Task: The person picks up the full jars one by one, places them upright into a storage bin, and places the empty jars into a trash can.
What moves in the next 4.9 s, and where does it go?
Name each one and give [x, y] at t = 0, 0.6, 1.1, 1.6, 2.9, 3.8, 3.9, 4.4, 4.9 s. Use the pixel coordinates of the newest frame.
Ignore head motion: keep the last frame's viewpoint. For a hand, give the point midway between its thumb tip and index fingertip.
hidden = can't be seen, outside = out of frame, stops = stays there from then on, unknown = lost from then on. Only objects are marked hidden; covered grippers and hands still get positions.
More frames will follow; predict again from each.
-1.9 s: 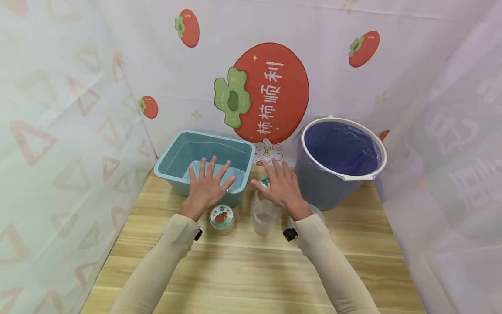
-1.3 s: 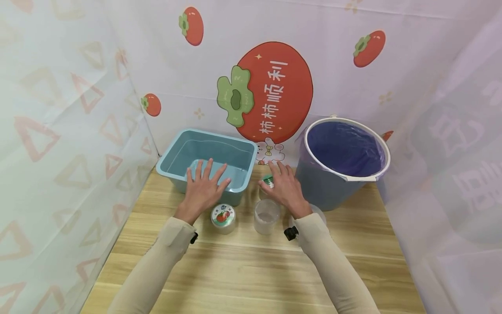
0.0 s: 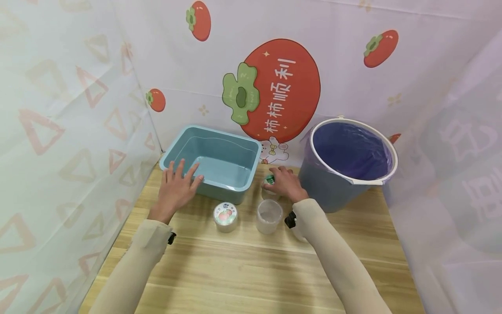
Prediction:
jar with green and white lid: [270, 184] [270, 184] [270, 184] [271, 183] [268, 163] [249, 157] [246, 155] [238, 154] [232, 156]
right hand: [266, 178] [264, 181] [264, 184] [265, 180] [260, 157] [240, 148] [238, 147] [228, 146] [222, 150]

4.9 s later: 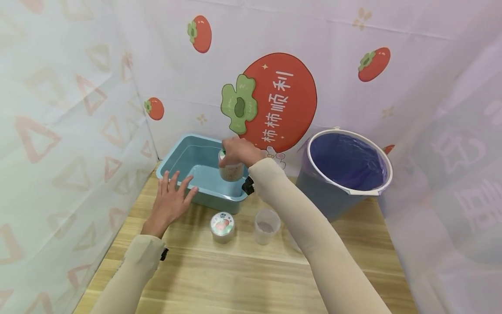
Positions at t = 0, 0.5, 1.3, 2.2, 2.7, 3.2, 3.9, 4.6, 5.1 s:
jar with green and white lid: [231, 165] [225, 168] [223, 174] [228, 181] [228, 184] stops
right hand: [221, 158] [216, 163] [214, 167] [219, 181] [221, 186] [221, 186] [223, 185] [217, 176] [219, 171]

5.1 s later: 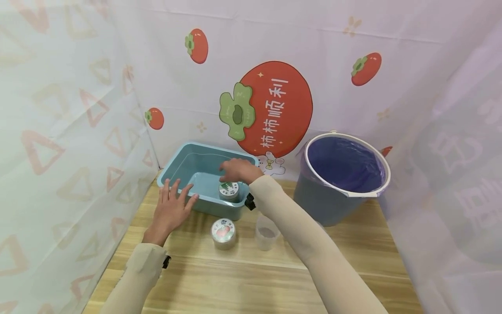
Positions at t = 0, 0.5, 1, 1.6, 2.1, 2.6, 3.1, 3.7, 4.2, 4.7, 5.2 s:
jar with peach picture lid: [224, 233] [224, 233] [224, 233] [224, 233] [224, 233] [224, 233] [224, 233] [224, 233] [227, 231] [229, 230] [233, 222]
left hand: [193, 191] [194, 190] [201, 199] [217, 215] [227, 230] [230, 233] [233, 232] [233, 232] [234, 232] [237, 233] [242, 224]
right hand: [218, 177] [225, 173] [239, 168] [269, 160] [295, 161] [317, 167] [342, 175] [353, 182] [351, 188] stops

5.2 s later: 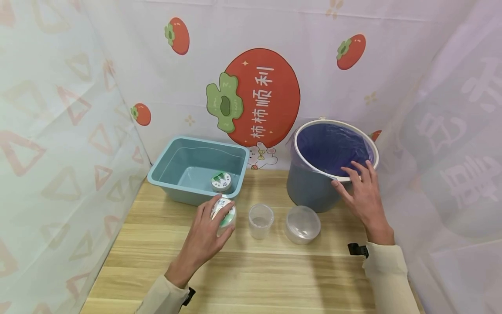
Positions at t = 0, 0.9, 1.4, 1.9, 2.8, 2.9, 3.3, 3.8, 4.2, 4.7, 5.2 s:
jar with peach picture lid: [224, 215] [238, 198] [260, 177] [286, 159] [325, 137] [325, 138] [325, 144] [324, 152] hidden hidden hidden
left hand: [233, 216] [250, 200] [271, 180] [298, 161] [336, 141] [336, 142] [336, 147] [334, 155] [329, 157] [323, 156] [311, 162]

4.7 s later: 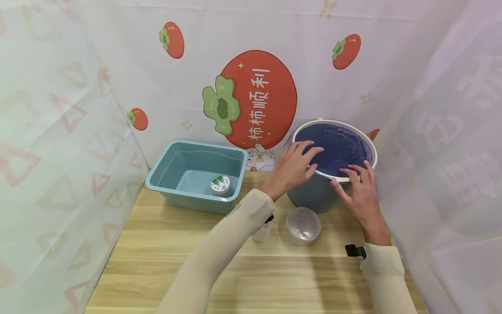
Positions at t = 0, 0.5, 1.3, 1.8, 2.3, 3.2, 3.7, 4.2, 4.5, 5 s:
clear plastic cup: [263, 230] [263, 230] [263, 230] [263, 230] [263, 230] [262, 226] [264, 216] [269, 197] [272, 187] [278, 169]
left hand: [321, 157] [309, 162] [287, 184] [280, 198] [278, 212] [276, 220] [277, 208] [279, 191] [283, 181] [287, 161]

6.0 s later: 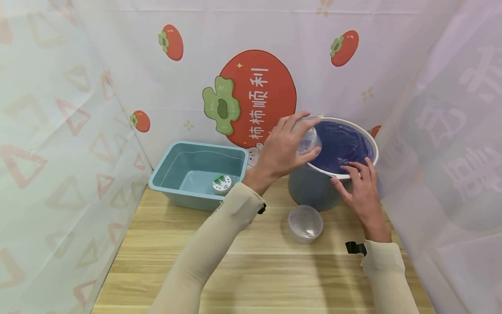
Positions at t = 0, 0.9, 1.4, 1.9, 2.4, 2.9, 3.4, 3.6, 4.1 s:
clear plastic cup: [307, 140] [323, 148] hidden hidden hidden hidden hidden hidden hidden
left hand: [321, 134] [339, 148] [330, 157] [324, 160] [307, 171] [300, 191] [312, 216] [316, 222] [319, 230]

